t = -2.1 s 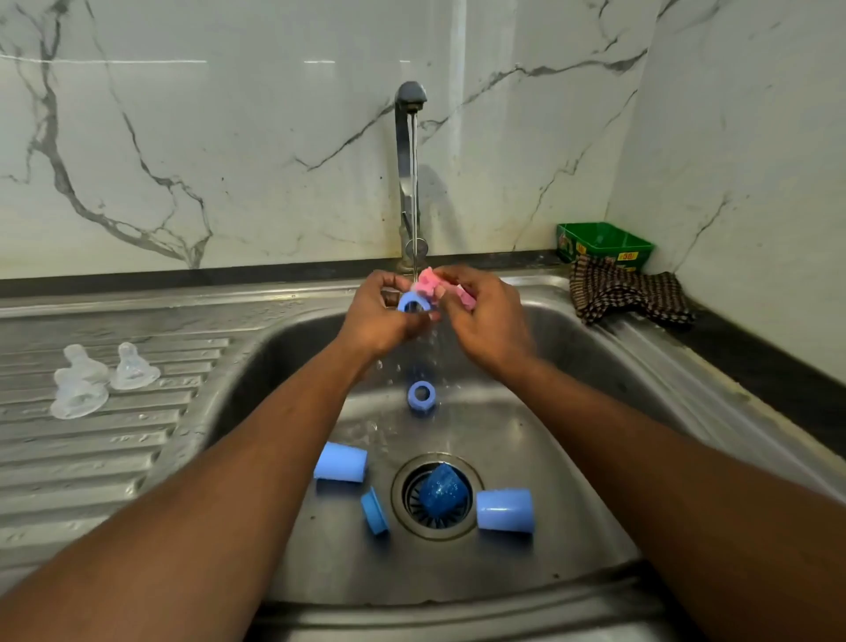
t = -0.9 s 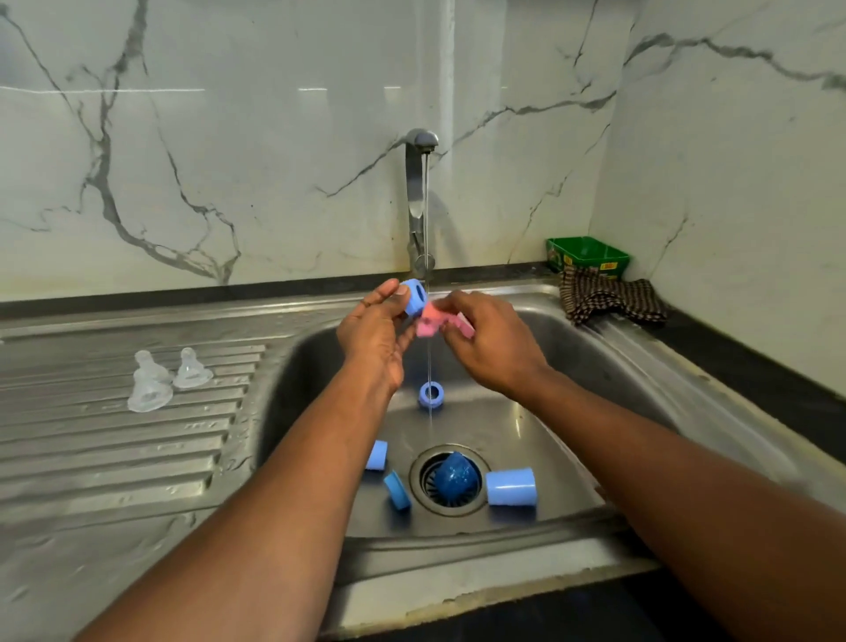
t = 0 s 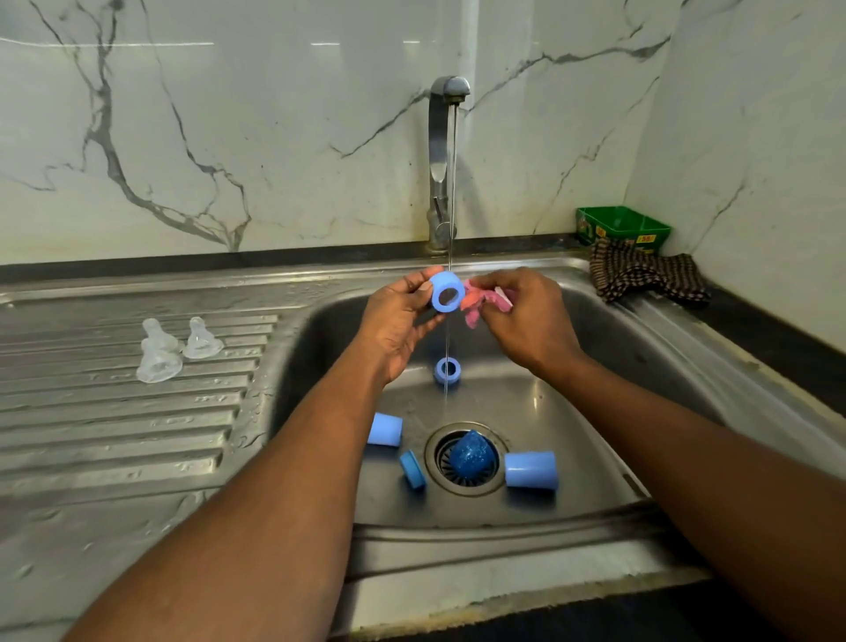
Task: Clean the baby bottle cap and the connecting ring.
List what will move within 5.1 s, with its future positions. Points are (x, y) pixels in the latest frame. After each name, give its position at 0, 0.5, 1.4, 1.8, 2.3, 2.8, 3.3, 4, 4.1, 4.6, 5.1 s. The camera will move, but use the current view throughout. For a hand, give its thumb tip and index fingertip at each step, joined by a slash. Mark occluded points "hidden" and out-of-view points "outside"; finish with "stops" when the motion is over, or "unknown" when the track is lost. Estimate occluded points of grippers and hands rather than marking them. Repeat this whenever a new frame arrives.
periwinkle bottle ring: (446, 291) (438, 276) (463, 288) (457, 268) (469, 265) (434, 281) (446, 272) (421, 278) (406, 285) (246, 264) (233, 294)
pink sponge bottle brush with white handle: (482, 299) (476, 300) (485, 269) (485, 314) (505, 265) (508, 259) (496, 279) (466, 284) (455, 288) (321, 341) (374, 316)
left hand: (429, 288)/(442, 274) (420, 276)/(423, 268) (450, 259)/(474, 292) (460, 275)/(470, 276) (472, 267)/(479, 277) (451, 283)/(425, 281) (449, 252)/(451, 283) (443, 277)/(428, 287) (425, 281)/(406, 292) (252, 268)/(232, 267) (319, 294)/(311, 271)
right hand: (473, 298)/(470, 278) (472, 300)/(466, 278) (482, 275)/(484, 258) (470, 283)/(459, 291) (486, 250)/(480, 246) (511, 248)/(508, 249) (499, 277)/(498, 267) (468, 300)/(459, 272) (462, 305)/(444, 275) (341, 357)/(308, 325) (393, 335)/(366, 304)

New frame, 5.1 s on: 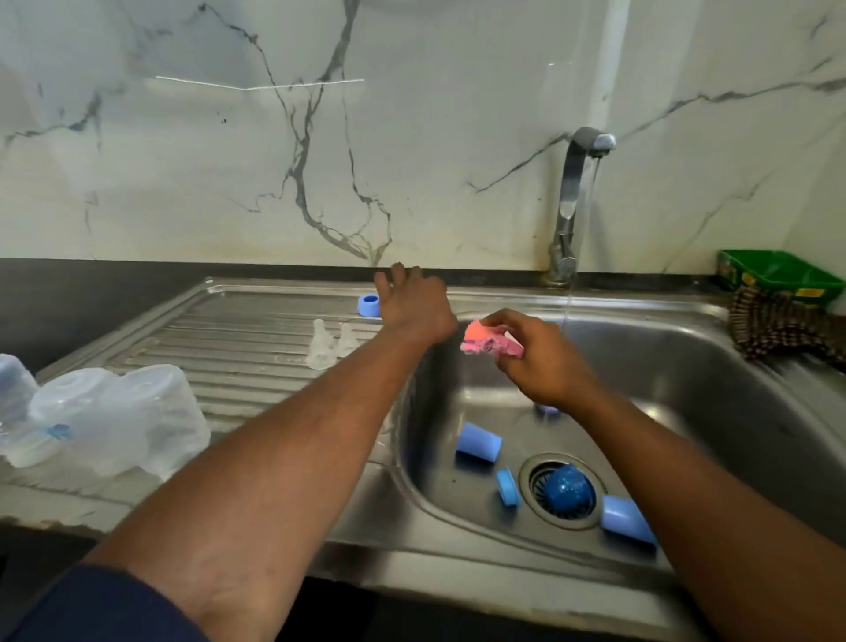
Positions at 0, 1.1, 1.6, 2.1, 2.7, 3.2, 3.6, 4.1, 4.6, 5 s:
sky-blue bottle ring: (508, 487) (569, 339) (575, 348) (570, 320) (560, 341) (566, 348) (564, 332) (568, 331) (578, 319) (576, 318)
pink sponge bottle brush with white handle: (489, 340) (600, 319) (588, 331) (599, 319) (571, 331) (576, 325) (582, 327) (589, 322) (603, 309) (599, 313)
left hand: (442, 314)/(437, 293) (573, 334)/(573, 341) (570, 330)/(579, 337) (576, 324)/(577, 319) (574, 357)/(555, 322) (571, 360)/(567, 327) (581, 352)/(564, 314) (574, 354)/(572, 323) (568, 312)/(580, 306) (570, 311)/(577, 306)
right hand: (504, 360)/(483, 328) (599, 325)/(597, 300) (587, 326)/(580, 307) (599, 319)/(594, 303) (571, 331)/(564, 313) (560, 330)/(557, 325) (572, 329)/(574, 320) (572, 321)/(573, 321) (583, 308)/(578, 308) (582, 314)/(573, 310)

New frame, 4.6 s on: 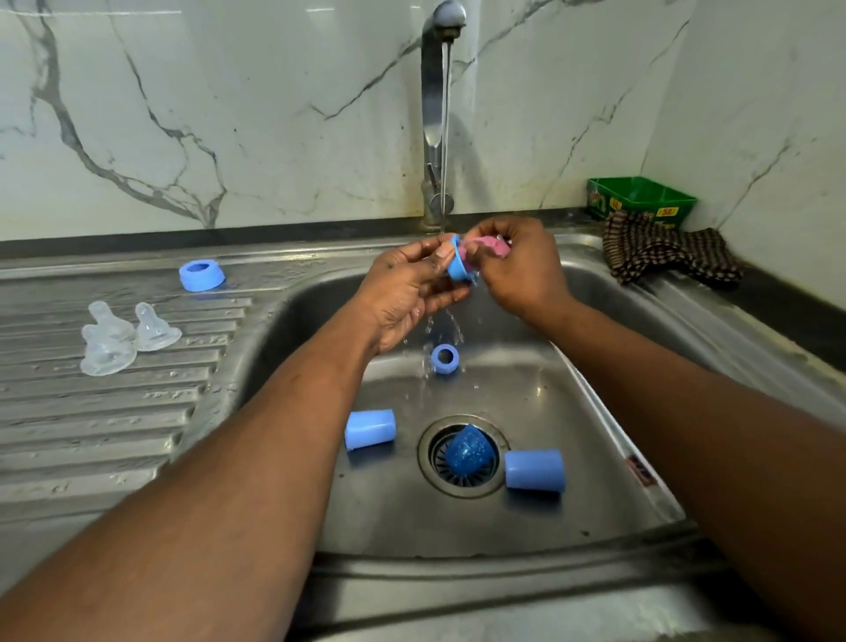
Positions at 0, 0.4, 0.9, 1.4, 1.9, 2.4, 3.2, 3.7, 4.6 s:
sky-blue bottle ring: (459, 259) (458, 259) (431, 251) (467, 262) (459, 285) (442, 240) (436, 264) (417, 266) (403, 253)
pink sponge bottle brush with white handle: (486, 246) (484, 252) (479, 232) (489, 242) (465, 255) (447, 254) (462, 249) (439, 237) (449, 290)
left hand: (449, 255)/(461, 246) (451, 252)/(459, 246) (426, 243)/(425, 241) (457, 258)/(468, 261) (451, 268)/(462, 276) (431, 254)/(447, 251) (430, 250)/(442, 254) (400, 255)/(409, 260) (371, 233)/(408, 265)
right hand: (465, 248)/(459, 248) (465, 256)/(455, 252) (473, 229)/(468, 222) (484, 238)/(475, 225) (461, 251)/(465, 250) (445, 255)/(452, 250) (453, 248)/(460, 242) (428, 227)/(442, 231) (427, 254)/(422, 272)

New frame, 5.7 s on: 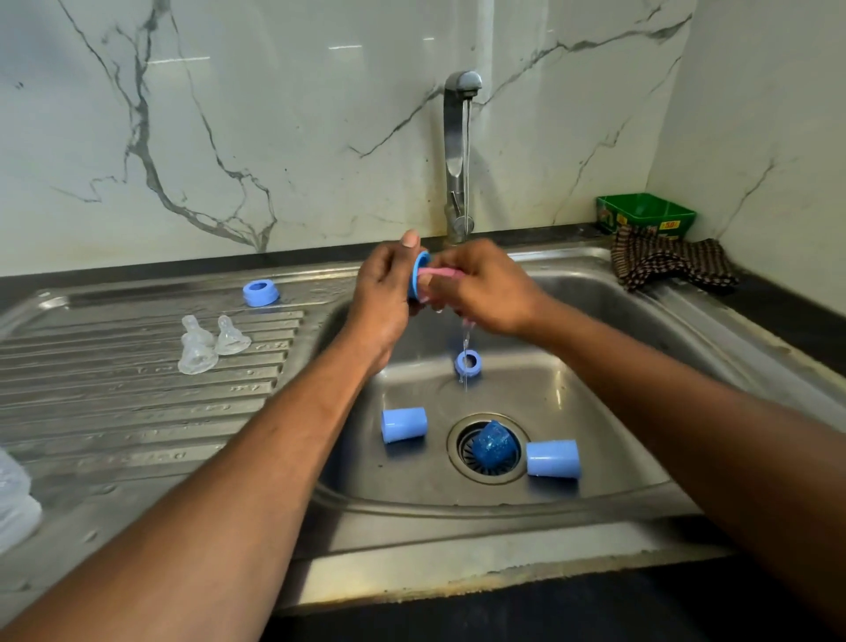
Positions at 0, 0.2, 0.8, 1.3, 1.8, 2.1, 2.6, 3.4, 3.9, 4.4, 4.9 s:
sky-blue bottle ring: (420, 275) (443, 260) (418, 245) (437, 284) (458, 275) (472, 266) (323, 268) (309, 283) (301, 291) stops
periwinkle bottle ring: (468, 363) (468, 363) (468, 363) (468, 363) (468, 363) (468, 363) (468, 363) (468, 363) (468, 363) (478, 369) (470, 310)
pink sponge bottle brush with white handle: (446, 277) (478, 276) (435, 319) (512, 234) (508, 265) (504, 267) (372, 312) (392, 297) (485, 286) (519, 283) (514, 272)
left hand: (413, 236)/(424, 255) (436, 240)/(446, 237) (404, 226)/(418, 225) (432, 258)/(435, 266) (448, 256)/(478, 275) (447, 241)/(488, 272) (347, 269)/(327, 265) (345, 298)/(342, 272) (477, 437)/(448, 428) (474, 379)/(477, 355) (479, 309)/(477, 306)
right hand: (425, 278)/(427, 297) (451, 253)/(452, 264) (424, 304)/(417, 309) (517, 242)/(513, 219) (511, 278)/(510, 251) (503, 279)/(503, 256) (381, 323)/(357, 290) (389, 312)/(386, 280) (479, 296)/(494, 272) (515, 294)/(533, 275) (504, 275)/(515, 260)

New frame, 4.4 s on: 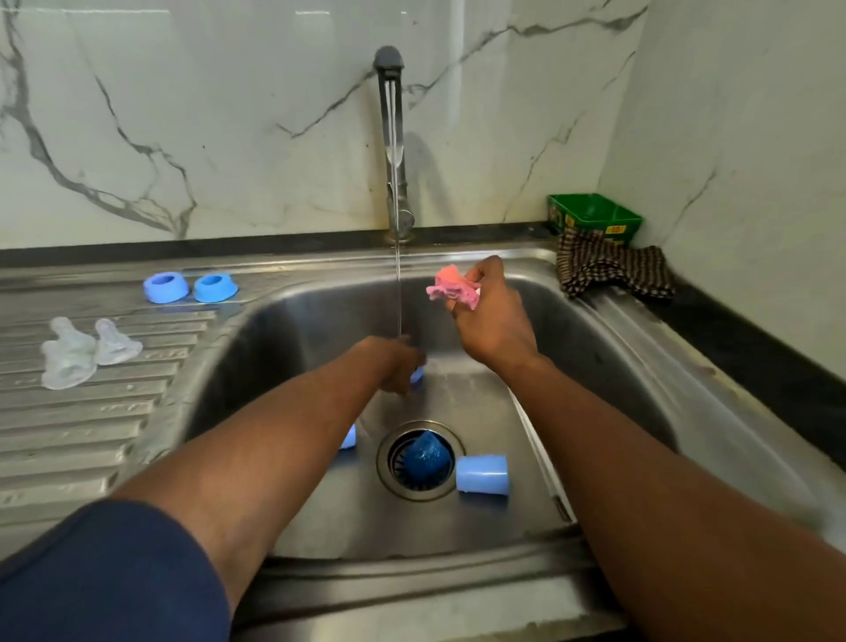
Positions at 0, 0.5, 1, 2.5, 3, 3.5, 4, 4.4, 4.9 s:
periwinkle bottle ring: (416, 373) (405, 312) (375, 293) (404, 267) (393, 269) (395, 279) (409, 272) (400, 271) (422, 263)
pink sponge bottle brush with white handle: (453, 287) (447, 275) (421, 254) (433, 276) (422, 277) (425, 276) (446, 283) (433, 274) (457, 274)
left hand: (411, 385)/(418, 357) (414, 313)/(413, 309) (364, 281)/(392, 303) (374, 275)/(374, 251) (399, 278)/(397, 258) (387, 256)/(401, 293) (419, 303)/(410, 244) (399, 265)/(405, 267) (415, 270)/(402, 255)
right hand: (449, 299)/(468, 278) (436, 279)/(448, 263) (411, 254)/(409, 237) (395, 282)/(405, 279) (399, 294)/(395, 289) (392, 276)/(395, 283) (407, 279)/(406, 274) (405, 298)/(399, 279) (422, 278)/(422, 270)

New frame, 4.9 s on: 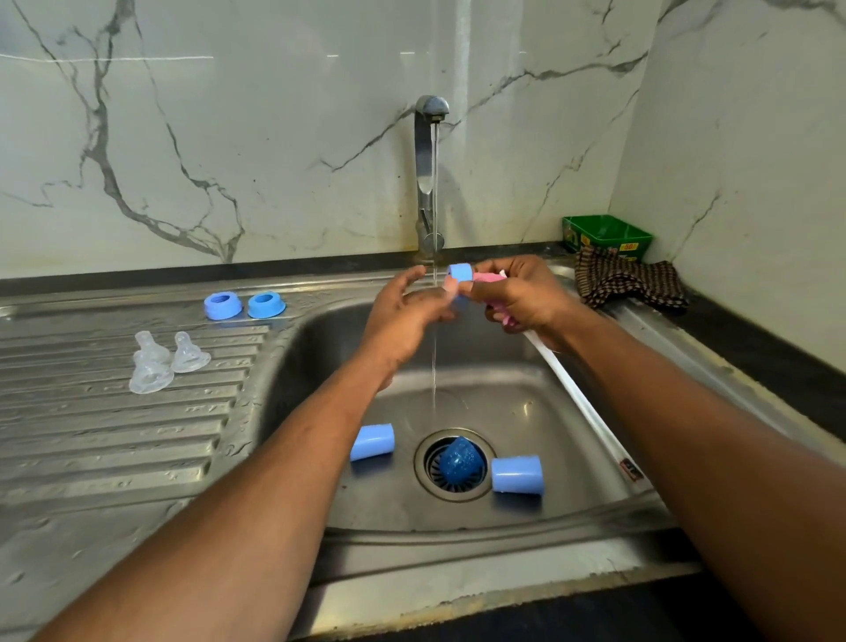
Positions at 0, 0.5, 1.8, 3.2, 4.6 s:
periwinkle bottle ring: (460, 279) (448, 291) (436, 295) (431, 281) (437, 298)
pink sponge bottle brush with white handle: (492, 289) (489, 312) (447, 273) (460, 271) (467, 301)
left hand: (455, 285)/(440, 273) (451, 311)/(453, 276) (436, 278)/(439, 287) (424, 274)/(434, 278) (432, 286)/(443, 287)
right hand: (460, 292)/(459, 286) (460, 310)/(451, 305) (447, 274)/(437, 244) (445, 268)/(444, 263) (456, 301)/(463, 292)

